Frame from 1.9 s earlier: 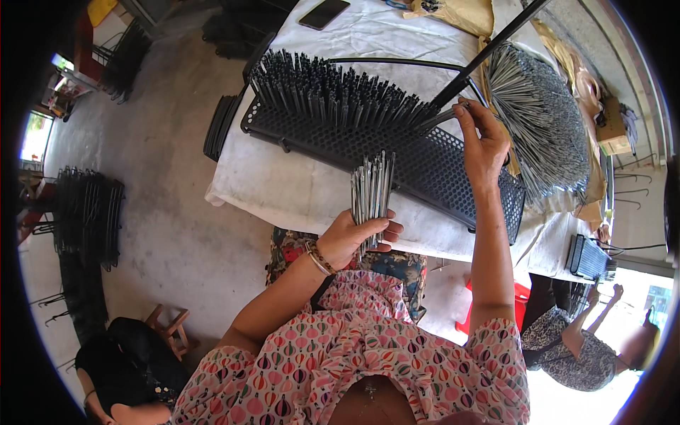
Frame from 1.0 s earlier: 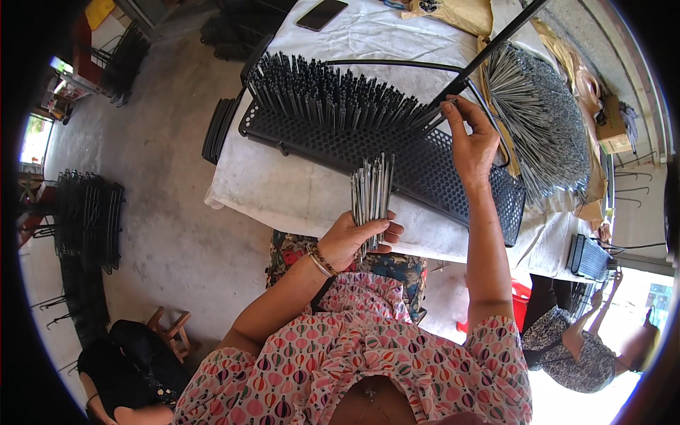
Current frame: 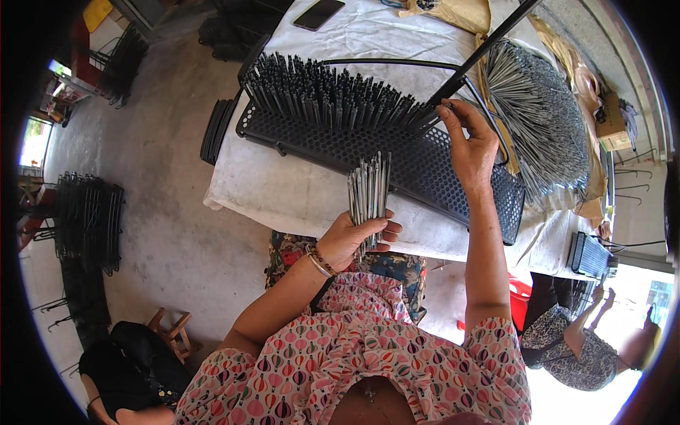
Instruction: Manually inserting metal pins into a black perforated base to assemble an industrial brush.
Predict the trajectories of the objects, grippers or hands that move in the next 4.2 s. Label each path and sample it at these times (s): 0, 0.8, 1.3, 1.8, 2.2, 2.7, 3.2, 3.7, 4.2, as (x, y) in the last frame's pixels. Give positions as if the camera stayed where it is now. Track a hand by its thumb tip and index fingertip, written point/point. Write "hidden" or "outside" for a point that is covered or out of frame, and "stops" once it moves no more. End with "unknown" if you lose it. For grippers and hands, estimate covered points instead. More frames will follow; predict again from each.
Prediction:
bundle of silver metal pins: (369, 198) (369, 195) (369, 195) (365, 190) (363, 188) (355, 185) (317, 190) (231, 129) (224, 155)
small bunch of metal pins: hidden hidden hidden hidden hidden (383, 176) (287, 94) (262, 81) (260, 103)
left hand: (383, 220)/(391, 215) (383, 218)/(390, 210) (383, 218)/(389, 209) (378, 211)/(383, 206) (375, 204)/(383, 201) (368, 198)/(377, 199) (330, 208)/(341, 202) (246, 131)/(254, 128) (242, 156)/(250, 152)

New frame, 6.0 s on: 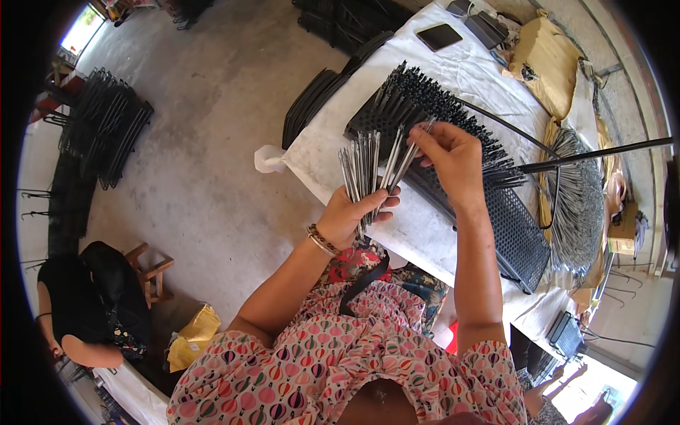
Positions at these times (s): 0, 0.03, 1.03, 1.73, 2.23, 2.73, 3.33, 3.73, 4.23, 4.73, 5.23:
bundle of silver metal pins: (362, 176) (361, 176) (374, 178) (374, 179) (374, 178) (374, 176) (373, 185) stops
small bunch of metal pins: (408, 158) (408, 155) (410, 100) (396, 97) hidden hidden hidden hidden hidden hidden hidden
small bunch of metal pins: hidden hidden hidden hidden hidden hidden (404, 178) (431, 134) (422, 117) (416, 120) hidden
left hand: (384, 192)/(389, 180) (383, 190)/(388, 180) (391, 197)/(393, 189) (391, 199)/(392, 189) (391, 198)/(393, 189) (391, 200)/(393, 188) (391, 211)/(395, 196) (390, 208)/(395, 195) (387, 201)/(391, 194) stops
right hand: (416, 133)/(413, 134) (420, 127)/(418, 128) (413, 89)/(424, 85) (403, 91)/(415, 75) (422, 94)/(423, 83) (413, 148)/(416, 140) (415, 149)/(415, 148) (456, 116)/(456, 111) (443, 101)/(449, 98) (434, 107)/(443, 99) (419, 108)/(424, 92)

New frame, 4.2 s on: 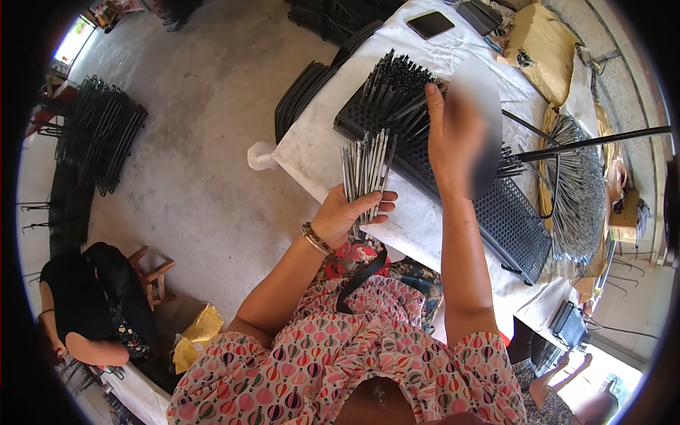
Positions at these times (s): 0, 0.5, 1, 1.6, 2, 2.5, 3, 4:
right hand: (433, 89)/(439, 85) (423, 95)/(432, 87) (407, 97)/(412, 80) (415, 162)/(418, 149) (410, 170)/(410, 163) (422, 179)/(419, 179) (407, 193)/(409, 181) (432, 157)/(427, 156)

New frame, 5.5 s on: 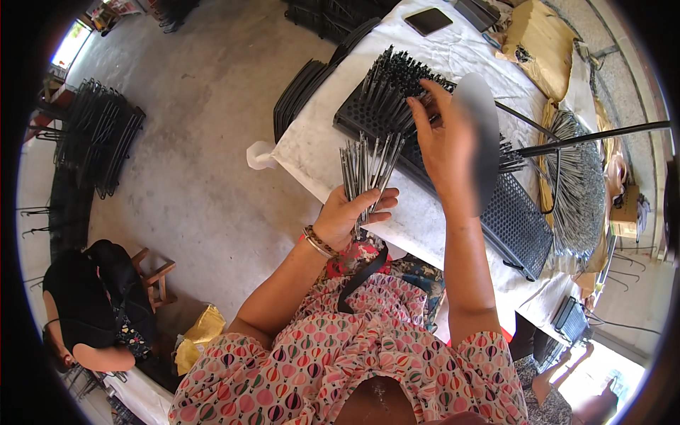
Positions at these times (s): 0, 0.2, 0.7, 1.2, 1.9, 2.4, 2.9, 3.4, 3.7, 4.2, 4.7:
small bunch of metal pins: hidden hidden hidden hidden hidden (389, 168) (396, 163) (403, 176) (403, 178) (428, 121) (424, 130)
right hand: (417, 101)/(426, 87) (414, 99)/(422, 85) (424, 97)/(430, 88) (425, 98)/(427, 85) (420, 122)/(424, 110) (401, 144)/(402, 139) (408, 133)/(410, 140) (410, 150)/(413, 146) (411, 153)/(412, 150) (447, 106)/(454, 104) (451, 107)/(457, 104)

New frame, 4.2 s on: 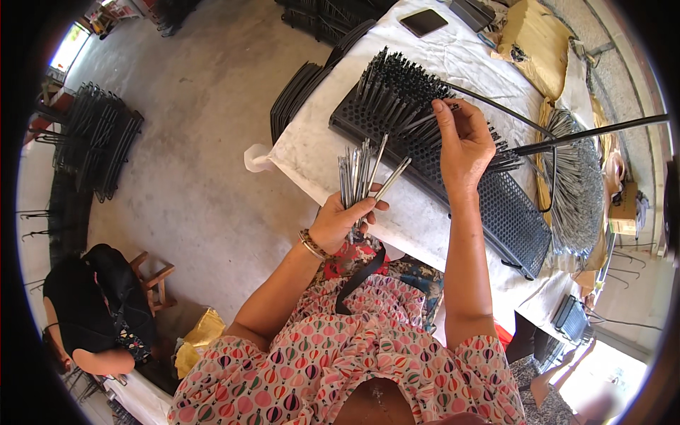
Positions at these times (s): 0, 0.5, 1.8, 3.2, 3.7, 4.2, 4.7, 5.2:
bundle of silver metal pins: (359, 182) (360, 180) (360, 180) (359, 180) (361, 180) (367, 184) (371, 197) (372, 183)
small bunch of metal pins: hidden hidden (393, 180) (421, 128) hidden hidden hidden hidden
small bunch of metal pins: hidden hidden hidden hidden hidden (392, 181) (393, 190) (436, 136)
left hand: (373, 200)/(379, 189) (374, 196)/(380, 186) (375, 198)/(383, 192) (374, 196)/(380, 189) (375, 201)/(380, 190) (379, 204)/(387, 193) (377, 222)/(385, 214) (385, 203)/(391, 195)
right hand: (439, 105)/(446, 103) (443, 107)/(449, 103) (402, 154)/(406, 162) (439, 110)/(452, 103) (426, 114)/(434, 99) (405, 153)/(395, 156) (411, 154)/(399, 158) (472, 120)/(469, 114)

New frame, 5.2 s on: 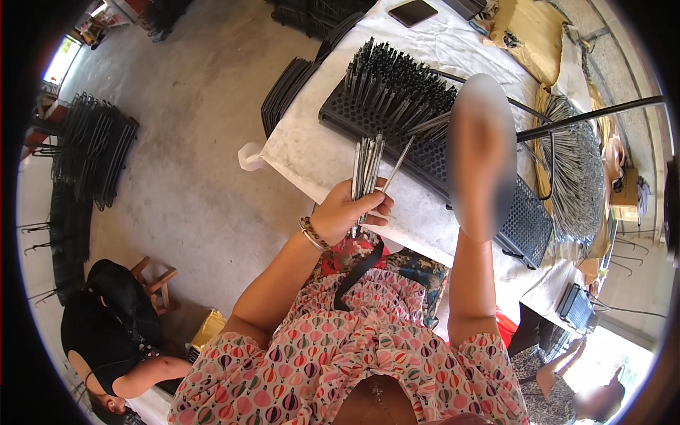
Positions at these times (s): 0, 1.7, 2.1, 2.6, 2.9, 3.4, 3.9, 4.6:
bundle of silver metal pins: (367, 175) (369, 174) (359, 182) (342, 192) (339, 194) (342, 202) stops
small bunch of metal pins: hidden hidden (393, 174) (365, 84) (365, 79) (359, 80) (361, 75) (364, 78)
left hand: (380, 196)/(386, 188) (377, 196)/(383, 188) (370, 210)/(377, 200) (353, 210)/(357, 200) (351, 211)/(355, 205) (347, 206)/(358, 214) (350, 209)/(356, 211) (342, 208)/(355, 211)
right hand: (465, 107)/(461, 102) (416, 143)/(424, 130) (412, 140)/(408, 140) (383, 65)/(388, 57) (382, 57)/(387, 52) (371, 59)/(379, 53) (371, 56)/(380, 48) (377, 60)/(385, 52)

